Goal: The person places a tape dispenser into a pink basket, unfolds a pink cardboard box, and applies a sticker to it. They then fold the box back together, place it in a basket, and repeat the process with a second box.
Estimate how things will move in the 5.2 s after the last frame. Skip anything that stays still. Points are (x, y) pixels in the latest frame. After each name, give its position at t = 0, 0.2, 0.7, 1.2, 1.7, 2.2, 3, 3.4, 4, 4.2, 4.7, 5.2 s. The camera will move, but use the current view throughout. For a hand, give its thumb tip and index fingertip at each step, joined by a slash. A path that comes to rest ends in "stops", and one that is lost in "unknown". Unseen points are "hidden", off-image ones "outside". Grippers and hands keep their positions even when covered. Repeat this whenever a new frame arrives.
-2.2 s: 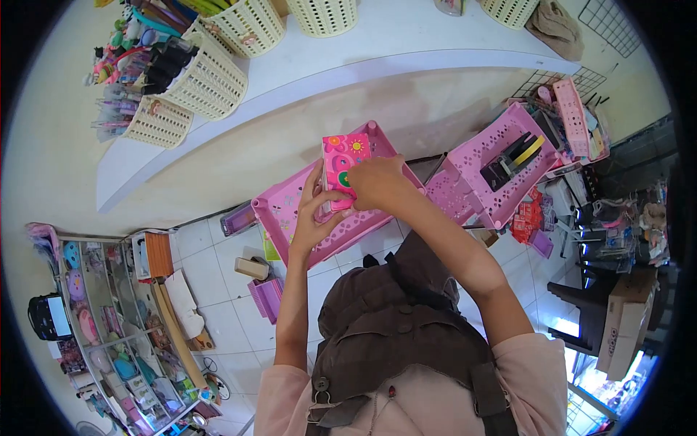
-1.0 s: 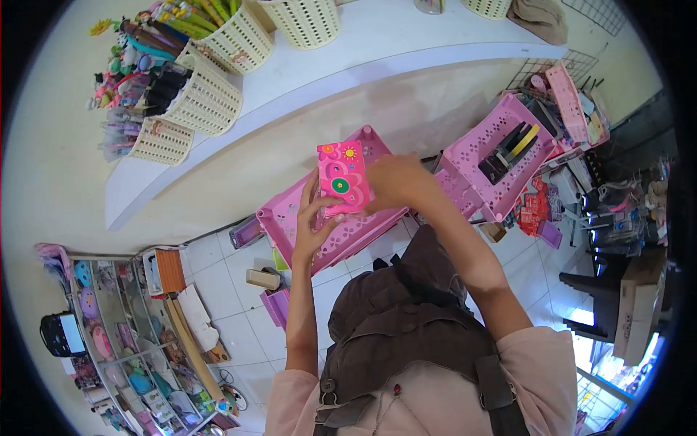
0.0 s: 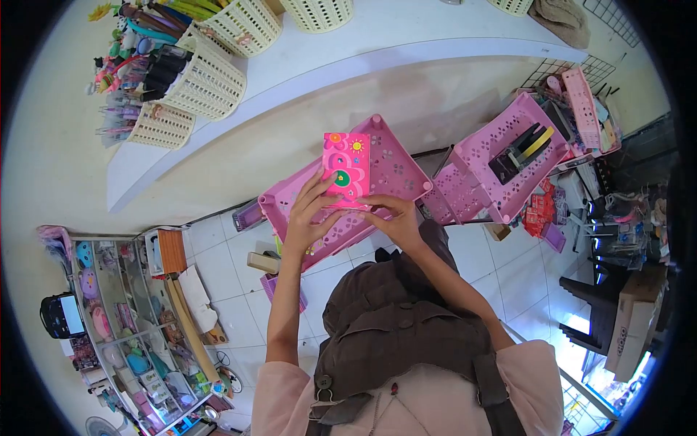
pink cardboard eraser box: (346, 170) (344, 169) (344, 169) (343, 168) (343, 165) (343, 166) (337, 169) (340, 173) (346, 188) (349, 181) stops
right hand: (362, 217)/(362, 198) (360, 220)/(359, 200) (360, 210)/(359, 194) (364, 215)/(354, 208) (362, 212)/(353, 202) (365, 209)/(364, 197) (369, 212)/(371, 193) (340, 217)/(340, 204) (339, 232)/(337, 208) (403, 230)/(405, 211) (516, 198)/(521, 185) (535, 181)/(537, 178)

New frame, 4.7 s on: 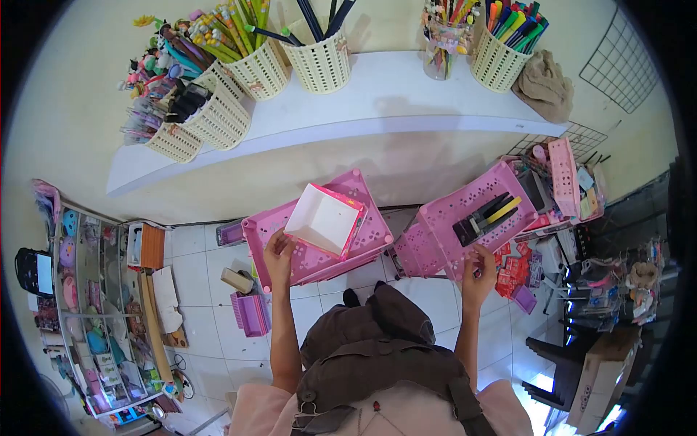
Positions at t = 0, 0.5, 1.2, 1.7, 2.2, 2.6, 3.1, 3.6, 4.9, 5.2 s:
pink cardboard eraser box: (325, 220) (325, 220) (325, 220) (325, 220) (325, 220) (325, 220) (331, 221) (336, 231) (336, 237) (336, 238)
left hand: (294, 239)/(288, 230) (292, 230)/(280, 215) (452, 245)/(461, 217) (460, 241)/(460, 216) (454, 234)/(462, 218) (457, 232)/(462, 217) (326, 192)/(332, 173) (312, 210)/(319, 200) (303, 216)/(315, 207) (303, 217)/(315, 207)
right hand: (468, 259)/(475, 248) (493, 246)/(496, 243) (486, 225)/(480, 228) (490, 230)/(488, 231) (461, 244)/(463, 248) (460, 249)/(464, 251) (389, 239)/(395, 230) (331, 219)/(335, 212) (321, 224)/(326, 216) (318, 227)/(321, 219)

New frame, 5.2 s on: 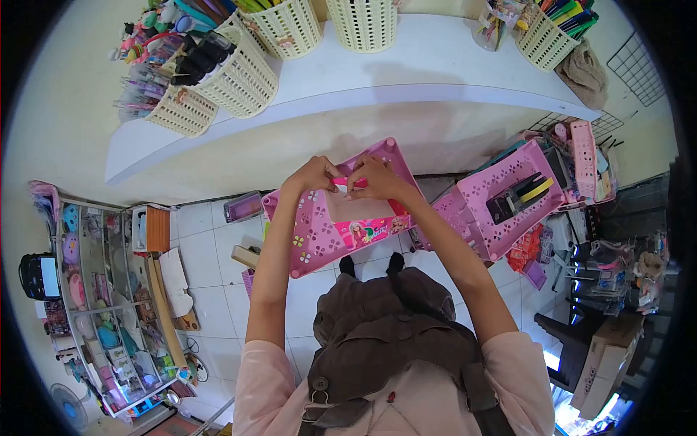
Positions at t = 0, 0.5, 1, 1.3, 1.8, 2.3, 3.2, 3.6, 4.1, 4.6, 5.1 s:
pink cardboard eraser box: (366, 213) (365, 213) (361, 214) (361, 215) (363, 213) (358, 211) (365, 212) (368, 210) (355, 202) (365, 198) (365, 198)
left hand: (332, 192)/(345, 180) (331, 193)/(345, 180) (325, 193)/(339, 182) (331, 192)/(341, 179) (334, 190)/(344, 180) (334, 191)/(343, 180) (335, 193)/(344, 182) (336, 192)/(338, 182) (325, 189)/(328, 177) (470, 215)/(477, 201) (496, 206)/(507, 194)
right hand: (350, 202)/(353, 193) (350, 202)/(352, 192) (344, 199)/(350, 189) (345, 199)/(350, 189) (352, 199)/(359, 183) (350, 196)/(362, 178) (374, 193)/(380, 169) (405, 179)/(413, 172) (524, 225)/(524, 224) (522, 201)/(518, 204) (524, 214)/(519, 213)

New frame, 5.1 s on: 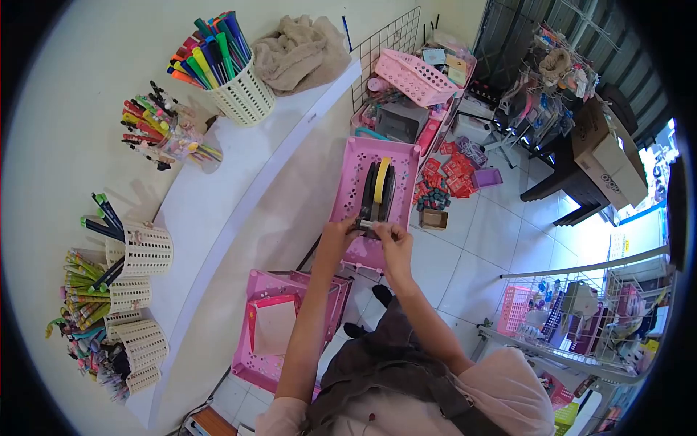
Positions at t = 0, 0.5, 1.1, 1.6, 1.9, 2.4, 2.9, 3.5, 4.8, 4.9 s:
pink cardboard eraser box: (273, 324) (273, 324) (273, 324) (276, 319) (275, 326) (279, 323) stops
left hand: (360, 233)/(359, 215) (360, 231)/(360, 213) (257, 351)/(243, 356) (288, 336)/(284, 334) (299, 346)/(279, 337) (295, 342)/(270, 328) (296, 345)/(279, 330) (301, 335)/(274, 329) (301, 346)/(277, 332) (301, 346)/(277, 333)
right hand: (378, 225)/(374, 229) (388, 241)/(390, 240) (317, 298)/(310, 289) (292, 327)/(285, 324) (303, 317)/(296, 312) (304, 328)/(296, 329) unknown

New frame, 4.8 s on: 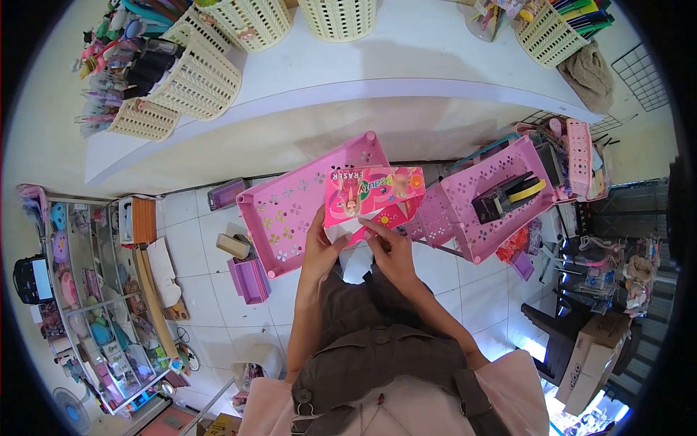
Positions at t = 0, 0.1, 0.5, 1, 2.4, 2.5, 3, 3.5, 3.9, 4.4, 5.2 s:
pink cardboard eraser box: (372, 203) (372, 202) (376, 204) (383, 214) (379, 195) (380, 195) (385, 198) (387, 193) (387, 194) (379, 186) (333, 189)
left hand: (350, 239)/(337, 206) (350, 240)/(339, 206) (354, 242)/(339, 209) (369, 250)/(347, 212) (372, 233)/(353, 208) (372, 234)/(357, 210) (373, 235)/(359, 211) (372, 238)/(347, 206) (373, 225)/(364, 207) (337, 208)/(337, 183) (308, 190)/(301, 198)
right hand: (369, 236)/(364, 219) (370, 237)/(365, 220) (365, 233)/(369, 222) (370, 231)/(372, 227) (377, 216)/(384, 209) (379, 216)/(386, 209) (383, 217)/(393, 208) (386, 204)/(422, 197) (391, 198)/(425, 198) (404, 205)/(435, 196) (365, 200)/(371, 194)

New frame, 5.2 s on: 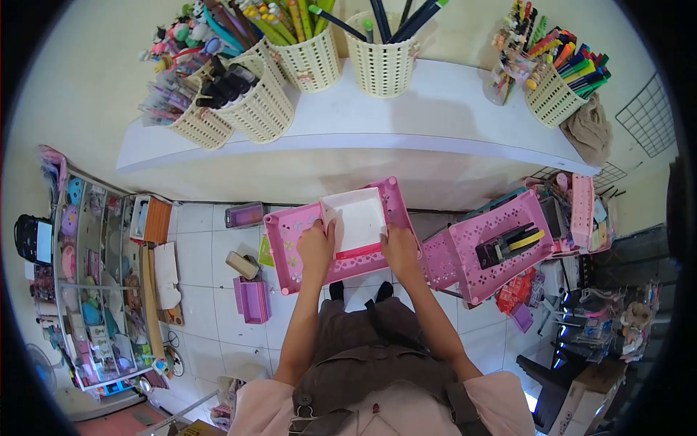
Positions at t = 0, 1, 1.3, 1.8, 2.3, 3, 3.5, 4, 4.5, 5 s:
pink cardboard eraser box: (355, 222) (349, 233) (360, 233) (359, 230) (376, 225) (379, 222) (386, 224) (384, 224) (364, 214) (366, 229)
left hand: (332, 221)/(324, 227) (336, 248)/(320, 230) (340, 246)/(327, 231) (324, 237)/(337, 228) (332, 240)/(348, 233) (331, 243)/(344, 231) (341, 236)/(358, 229) (341, 232)/(353, 226) (321, 223)/(335, 217) (326, 225)/(332, 224)
right hand: (380, 237)/(387, 232) (392, 240)/(395, 218) (383, 244)/(402, 218) (452, 261)/(468, 251) (507, 253)/(501, 255) (507, 259)/(505, 262) (479, 269)/(480, 272) (486, 283)/(487, 284) (486, 279)/(487, 279) (482, 272)/(486, 271)

